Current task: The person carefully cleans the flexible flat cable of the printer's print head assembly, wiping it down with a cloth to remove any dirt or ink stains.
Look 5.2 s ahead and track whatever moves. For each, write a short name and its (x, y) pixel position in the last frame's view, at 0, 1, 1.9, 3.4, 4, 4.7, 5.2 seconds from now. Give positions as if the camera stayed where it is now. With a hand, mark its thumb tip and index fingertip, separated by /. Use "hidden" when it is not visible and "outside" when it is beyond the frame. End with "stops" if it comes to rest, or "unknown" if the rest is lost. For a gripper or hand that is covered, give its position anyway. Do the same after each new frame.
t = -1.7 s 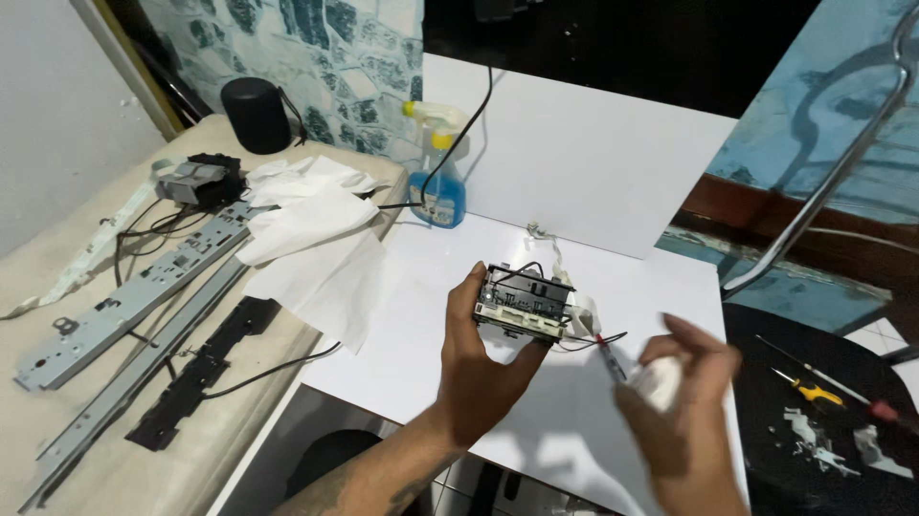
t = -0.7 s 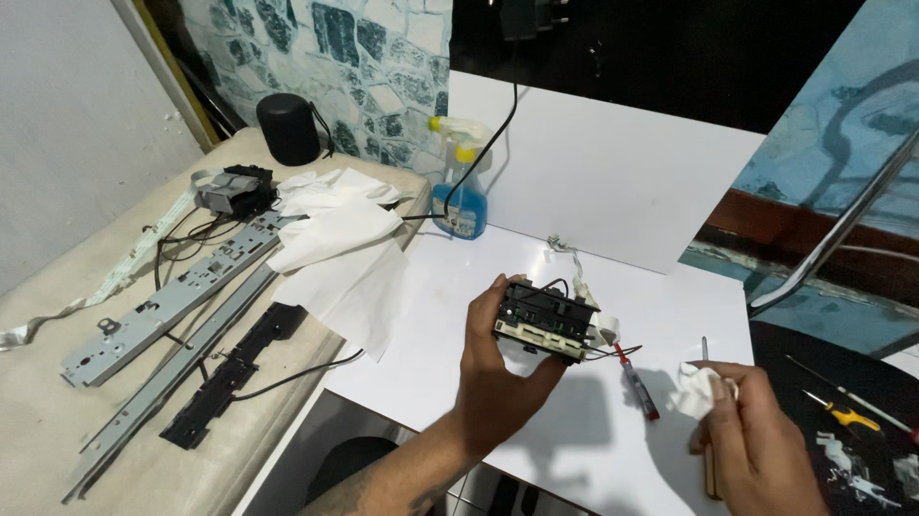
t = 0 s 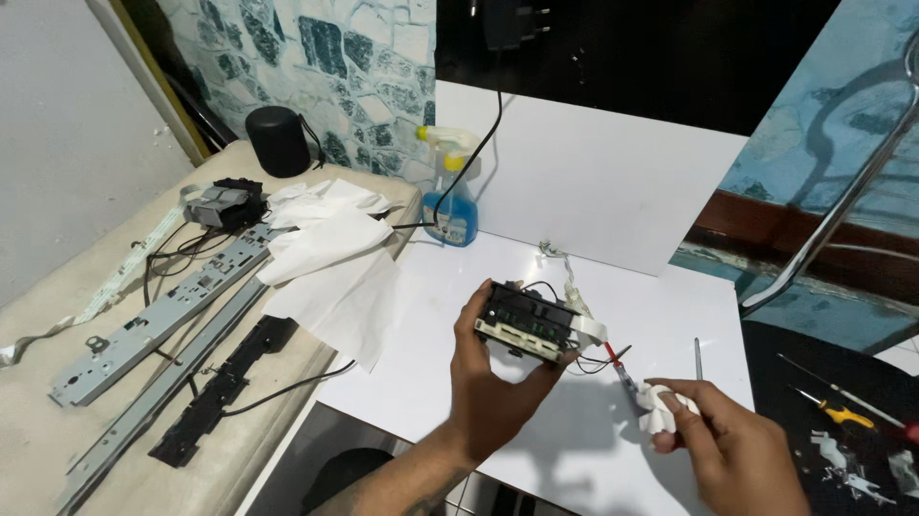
black print head assembly: (527, 324) (522, 303) (529, 314) stops
white flat ribbon cable: (583, 318) (576, 322) (570, 348) (586, 335) stops
crumpled white tissue: (663, 409) (657, 396) (647, 407) (633, 393) (610, 402) (575, 389) (625, 400)
left hand: (569, 357)/(485, 285) (545, 354)/(510, 284) (505, 350)/(531, 286) (615, 429)/(615, 354) (593, 410)/(604, 410) (575, 412)/(558, 411) (589, 403)/(571, 338)
right hand: (673, 404)/(654, 383) (663, 403)/(661, 380) (657, 407)/(650, 385) (630, 413)/(625, 407) (678, 392)/(591, 414) (697, 399)/(612, 360) (634, 403)/(618, 422)

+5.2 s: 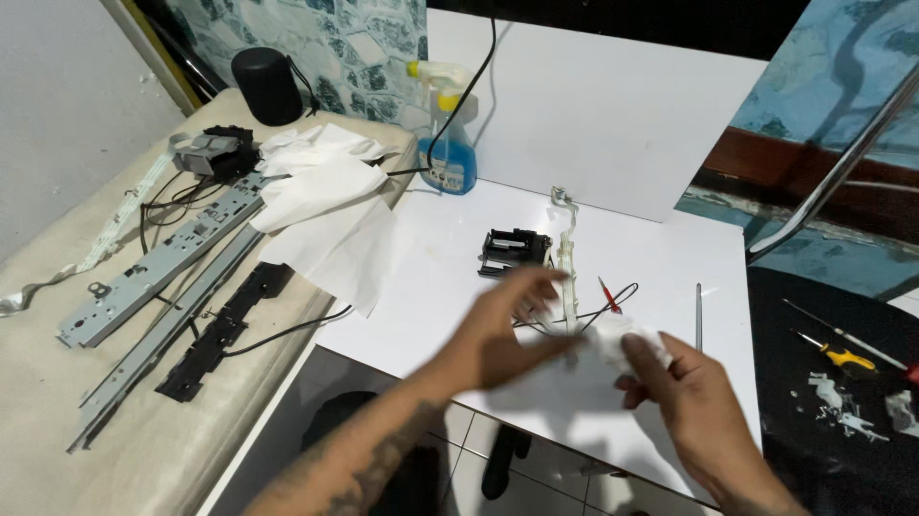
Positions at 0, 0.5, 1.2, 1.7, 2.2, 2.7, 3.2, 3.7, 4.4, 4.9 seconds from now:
crumpled white tissue: (619, 341) (645, 331) (640, 334) (653, 318) (680, 327) (679, 330) (667, 338) (658, 325) (641, 249) (628, 250)
spray bottle of blue cleaner: (447, 139) (447, 139) (495, 162) (647, 223) (599, 388) (608, 405) (627, 405) (606, 385) (551, 310) (554, 288)
left hand: (581, 341)/(566, 280) (497, 129)/(418, 106) (503, 137)/(501, 118) (591, 219)/(612, 192) (622, 340)/(609, 326) (653, 355)/(624, 350) (637, 384)/(659, 382) (618, 362)/(646, 344) (608, 285)/(592, 262) (602, 294)/(570, 262)
right hand: (628, 343)/(612, 363) (646, 339)/(635, 331) (644, 342)/(629, 339) (675, 329)/(646, 320) (708, 334)/(664, 316) (696, 339)/(672, 314) (654, 356)/(636, 346) (665, 337)/(636, 312) (649, 251)/(633, 241) (635, 253)/(614, 243)

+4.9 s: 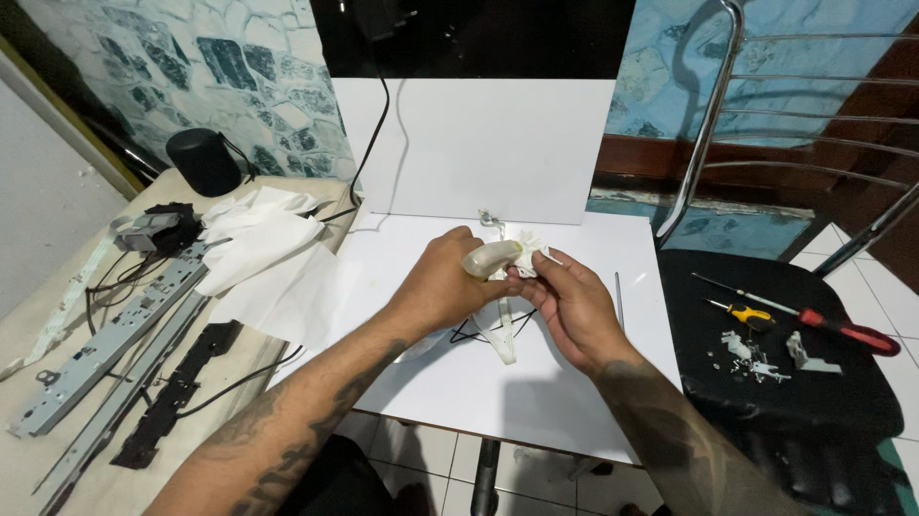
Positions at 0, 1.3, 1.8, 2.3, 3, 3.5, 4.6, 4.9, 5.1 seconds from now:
white flat ribbon cable: (504, 330) (504, 330) (504, 330) (504, 330) (495, 299) (492, 299) stops
crumpled white tissue: (530, 252) (538, 274) (563, 288) (563, 295) (541, 315) (526, 329) (495, 351) (541, 369) (519, 343)
spray bottle of blue cleaner: (462, 295) (409, 205) (405, 203) stops
left hand: (513, 294)/(483, 272) (464, 172)/(423, 156) (442, 160)/(414, 159) (434, 254)/(408, 244) (504, 326)/(501, 344) (500, 334)/(495, 345) (497, 328)/(489, 350) stops
right hand: (535, 254)/(519, 249) (551, 272)/(537, 270) (575, 287)/(562, 286) (570, 293)/(558, 291) (542, 320)/(541, 307) (535, 339)/(527, 321) (535, 372)/(496, 343) (573, 384)/(539, 347) (549, 358)/(517, 326)

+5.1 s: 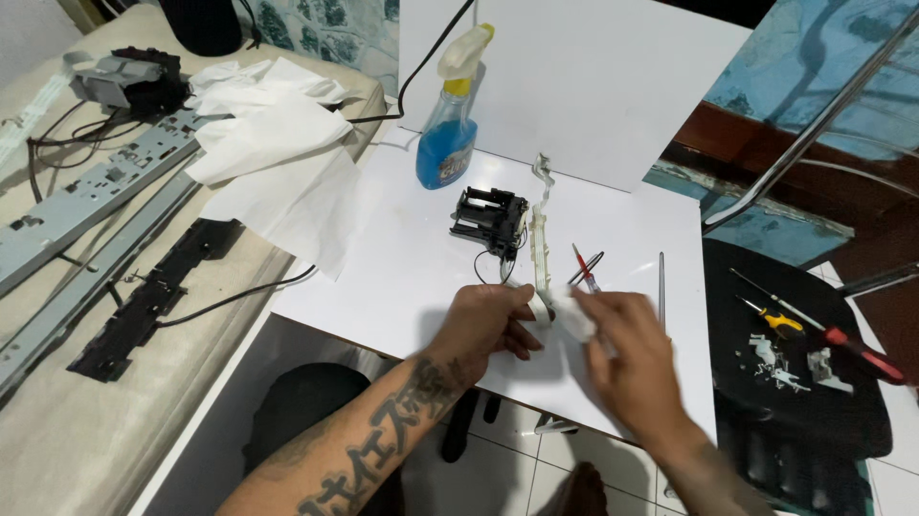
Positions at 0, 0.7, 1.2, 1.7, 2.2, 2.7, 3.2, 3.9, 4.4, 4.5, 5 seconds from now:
crumpled white tissue: (570, 311) (599, 311) (543, 316) (544, 306) (546, 303) (576, 292) (540, 317) (543, 271) (566, 290) (570, 294) (595, 315)
left hand: (533, 288)/(533, 314) (538, 304)/(534, 313) (534, 301)/(535, 310) (528, 290)/(536, 307) (526, 285)/(533, 313) (526, 302)/(526, 317) (521, 316)/(530, 315) (518, 281)/(527, 296) (515, 297)/(530, 297) (513, 296)/(530, 293) (529, 296)/(520, 320)
right hand: (598, 333)/(575, 293) (605, 327)/(599, 313) (544, 334)/(561, 330) (541, 310)/(553, 305) (547, 305)/(555, 294) (569, 296)/(580, 292) (536, 329)/(548, 326) (558, 286)/(555, 265) (530, 302)/(518, 298) (535, 316)/(521, 309) (608, 328)/(600, 310)

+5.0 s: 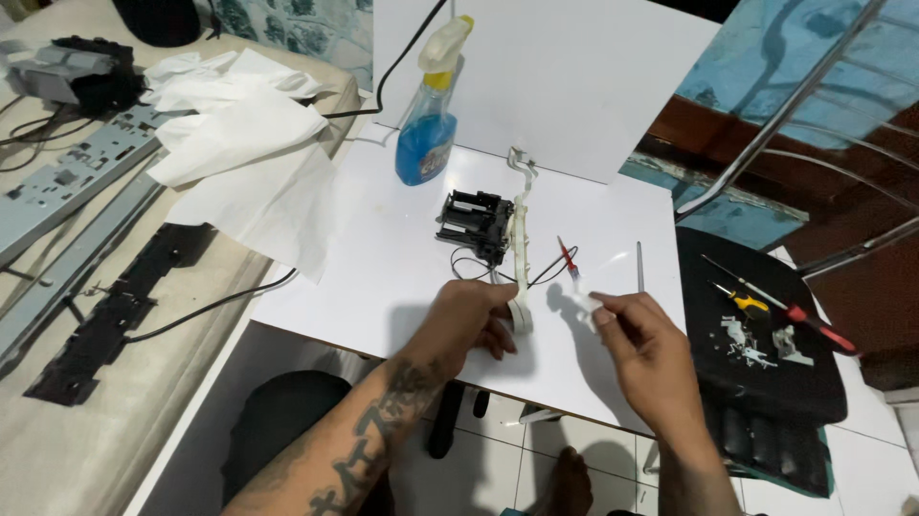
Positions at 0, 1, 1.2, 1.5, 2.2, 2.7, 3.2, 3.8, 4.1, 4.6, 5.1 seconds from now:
crumpled white tissue: (582, 305) (584, 330) (583, 326) (560, 305) (577, 287) (523, 317) (523, 297) (564, 297) (564, 293) (508, 297) (502, 290)
left hand: (517, 290)/(509, 314) (539, 315)/(505, 306) (533, 323)/(514, 329) (520, 287)/(500, 315) (510, 272)/(498, 307) (508, 276)/(496, 315) (507, 277)/(485, 314) (513, 266)/(515, 296) (503, 274)/(509, 299) (497, 276)/(503, 295) (493, 276)/(489, 311)
right hand: (595, 318)/(586, 300) (590, 339)/(590, 319) (588, 340)/(587, 317) (563, 322)/(563, 296) (578, 320)/(576, 290) (533, 349)/(525, 311) (516, 335)/(513, 293) (574, 303)/(565, 302) (568, 301)/(561, 297) (517, 308)/(515, 289) (509, 319)/(499, 297)

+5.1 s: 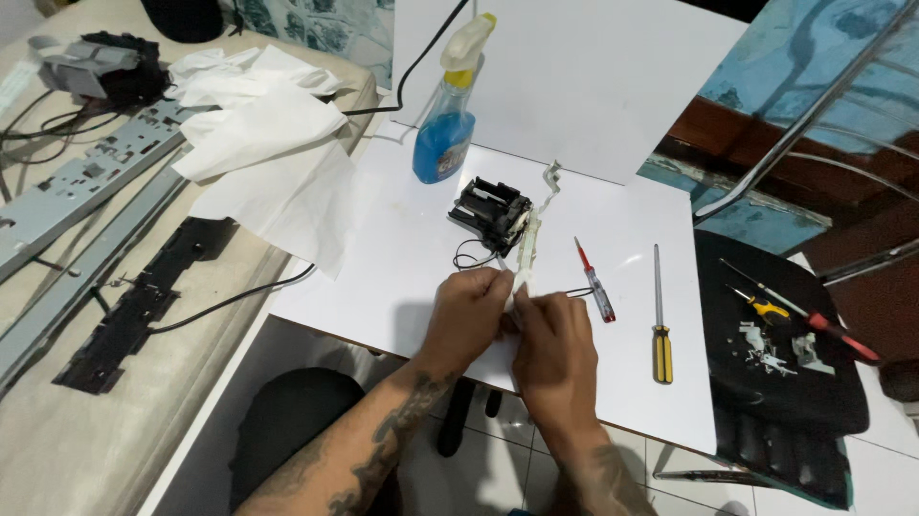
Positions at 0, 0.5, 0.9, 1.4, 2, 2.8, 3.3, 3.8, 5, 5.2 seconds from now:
crumpled white tissue: (518, 288) (513, 271) (515, 280) (517, 291) (567, 286) (534, 280) (604, 299) (546, 275) (568, 237) (546, 238)
left hand: (509, 274)/(504, 310) (505, 281)/(518, 299) (521, 286)/(519, 303) (506, 308)/(502, 305) (512, 267)/(506, 286) (498, 258)/(500, 267) (509, 287)/(489, 312) (533, 340)/(522, 296) (531, 334)/(517, 293) (528, 334)/(530, 282)
right hand: (525, 318)/(515, 296) (537, 296)/(523, 264) (569, 307)/(555, 282) (537, 321)/(513, 286) (574, 306)/(570, 279) (548, 298)/(539, 270) (615, 318)/(613, 290) (564, 290)/(547, 268) (574, 233)/(569, 221) (553, 238)/(554, 227)

